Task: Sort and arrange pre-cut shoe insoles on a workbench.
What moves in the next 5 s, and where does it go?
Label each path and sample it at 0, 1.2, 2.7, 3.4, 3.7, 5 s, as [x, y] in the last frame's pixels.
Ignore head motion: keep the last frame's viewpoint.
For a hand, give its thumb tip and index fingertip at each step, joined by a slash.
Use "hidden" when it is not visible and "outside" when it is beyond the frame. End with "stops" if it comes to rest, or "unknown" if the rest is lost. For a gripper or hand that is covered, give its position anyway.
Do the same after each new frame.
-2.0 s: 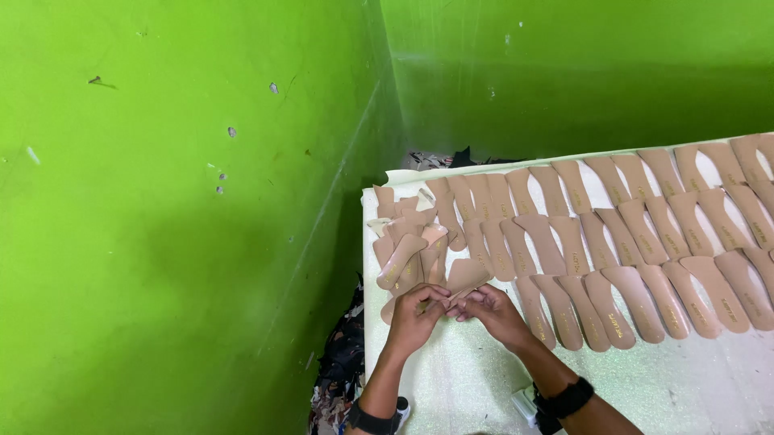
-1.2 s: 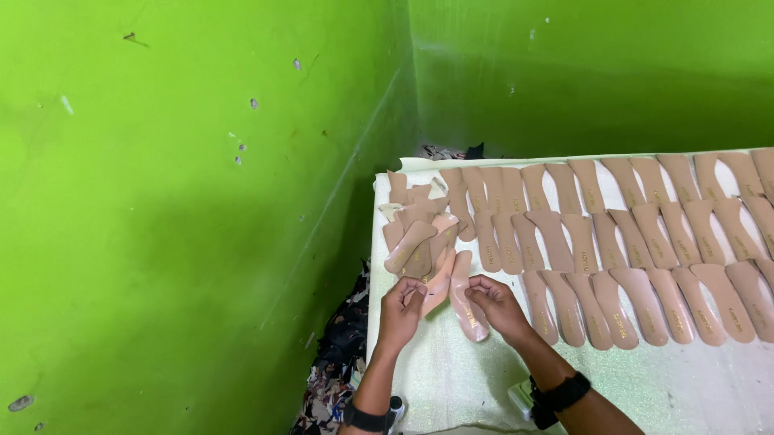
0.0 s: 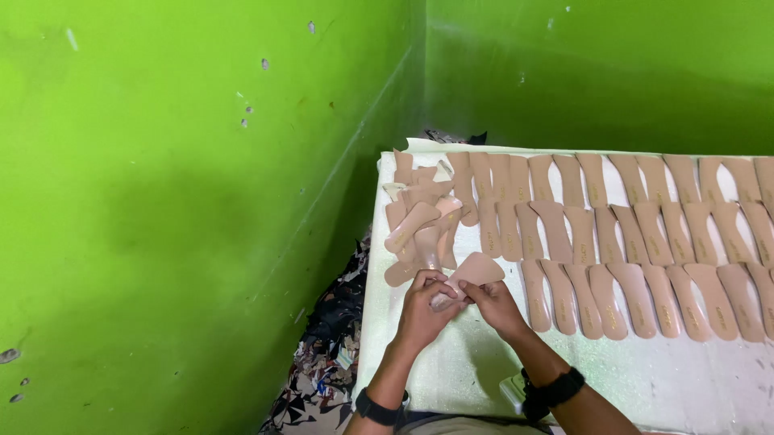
tan insole with gold logo: [469, 275] outside outside outside outside outside
left hand: [463, 305]/[452, 295] outside outside outside outside outside
right hand: [464, 285]/[458, 289] outside outside outside outside outside

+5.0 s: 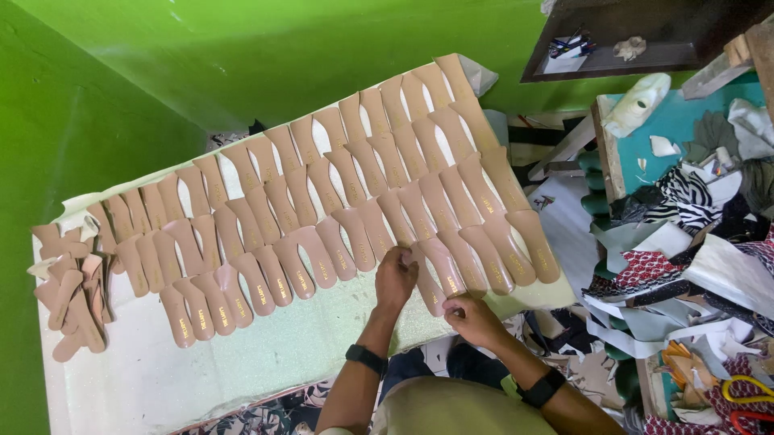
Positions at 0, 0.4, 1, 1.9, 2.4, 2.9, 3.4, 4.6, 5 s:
left hand: [415, 264]/[407, 255] [412, 265]/[408, 255] [415, 269]/[411, 255] [421, 268]/[412, 266] [406, 288]/[401, 289] [250, 416]/[249, 411] outside [41, 386]/[41, 384] [92, 362]/[94, 362]
right hand: [447, 316]/[446, 309] [449, 318]/[447, 310] [452, 317]/[450, 310] [460, 330]/[455, 303] [456, 337]/[451, 316] [409, 354]/[411, 336] [273, 388]/[273, 373] [152, 340]/[157, 331] [90, 326]/[95, 319]

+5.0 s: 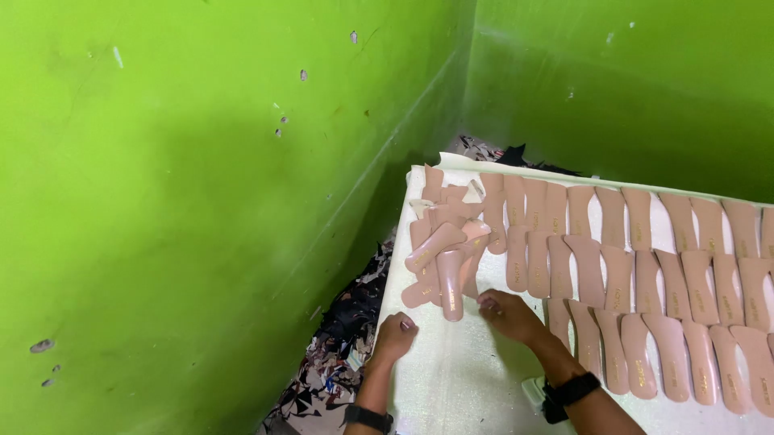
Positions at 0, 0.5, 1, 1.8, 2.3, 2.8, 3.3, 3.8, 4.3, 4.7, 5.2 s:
tan insole with gold logo: [474, 231] [468, 227] [458, 226] [450, 277] [464, 339] [460, 363] [492, 378] outside outside outside outside
left hand: [416, 328]/[411, 327] [415, 327]/[408, 323] [420, 327]/[414, 323] [412, 292]/[430, 311] [432, 318]/[441, 314] [470, 344]/[470, 337] [497, 347]/[493, 341] [562, 393]/[558, 389] outside outside outside
right hand: [482, 310]/[480, 303] [475, 231]/[485, 218] [466, 234]/[469, 230] [493, 289]/[478, 272] [485, 328]/[480, 316] [478, 343]/[474, 336] [496, 391]/[499, 389] outside outside outside outside

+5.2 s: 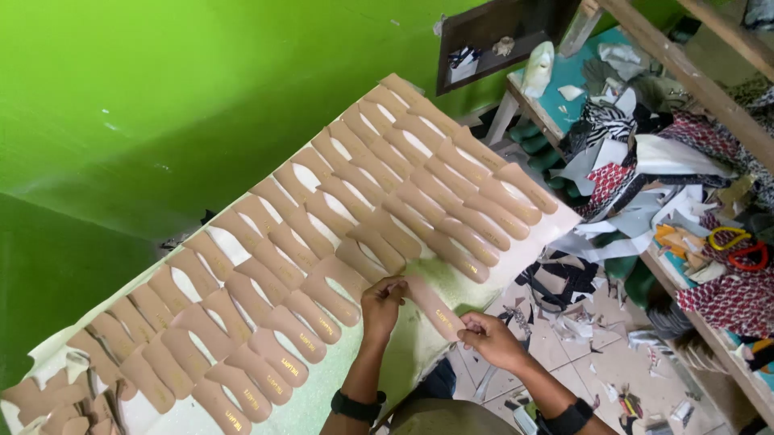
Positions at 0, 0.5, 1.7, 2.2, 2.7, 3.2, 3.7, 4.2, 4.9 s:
tan insole with gold logo: [434, 307] [431, 262] [433, 258] stops
left hand: [401, 284]/[404, 278] [398, 248]/[402, 243] [409, 240]/[404, 238] [411, 237]/[407, 237] [410, 236]/[405, 235] [407, 236]/[406, 232] [387, 253]/[386, 249] [337, 372]/[334, 368] outside
right hand: [459, 331]/[458, 330] [456, 280]/[454, 268] [463, 277]/[456, 274] [464, 276]/[457, 271] [461, 276]/[455, 271] [463, 277]/[456, 271] [461, 278]/[455, 272] [448, 286]/[450, 283] [366, 371]/[367, 354]

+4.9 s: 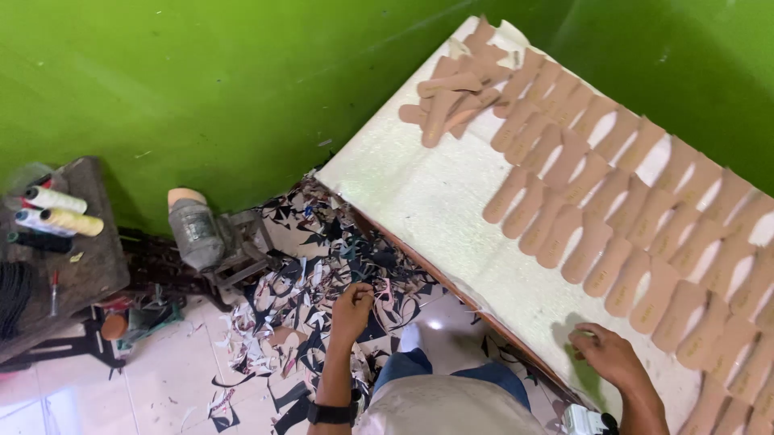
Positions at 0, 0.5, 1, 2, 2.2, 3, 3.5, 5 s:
tan insole with gold logo: [438, 118] [438, 118] [438, 118] [438, 118] [438, 118] [438, 118] [429, 117] [406, 146]
pile of tan insoles: [453, 87] [453, 87] [453, 87] [453, 87] [453, 87] [443, 85] [438, 87] [441, 108]
left hand: [368, 294]/[369, 289] [321, 278]/[323, 275] [322, 179]/[324, 176] [407, 63]/[411, 62] [413, 66]/[417, 63] [431, 72]/[426, 72] [426, 70]/[428, 69] [420, 84]/[420, 77]
right hand: [573, 334]/[576, 328] [496, 247]/[492, 237] [477, 129]/[477, 124] [465, 122]/[468, 119] [458, 112]/[470, 111] [455, 104]/[457, 106] [455, 109]/[459, 105] [477, 130]/[482, 137]

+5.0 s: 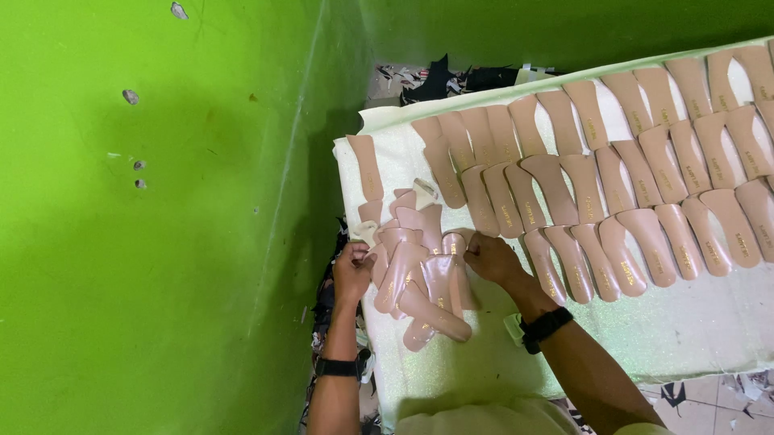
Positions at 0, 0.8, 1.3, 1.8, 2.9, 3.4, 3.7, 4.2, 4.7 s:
pile of tan insoles: [411, 260] [397, 293] stops
tan insole with gold logo: [441, 280] [446, 292] [463, 298] [506, 352] outside [483, 356] [487, 378] [514, 404] [514, 404]
tan insole with peach underside: hidden [458, 304] [476, 313] [524, 364] outside outside outside outside outside
left hand: [372, 258]/[364, 250] [369, 278]/[356, 259] [419, 318]/[421, 300] [506, 354]/[496, 334] outside [474, 346]/[464, 338] [488, 372]/[473, 356] outside outside
right hand: [466, 259]/[474, 258] [461, 277]/[467, 270] [494, 288]/[498, 286] [538, 336]/[537, 329] outside outside outside outside outside

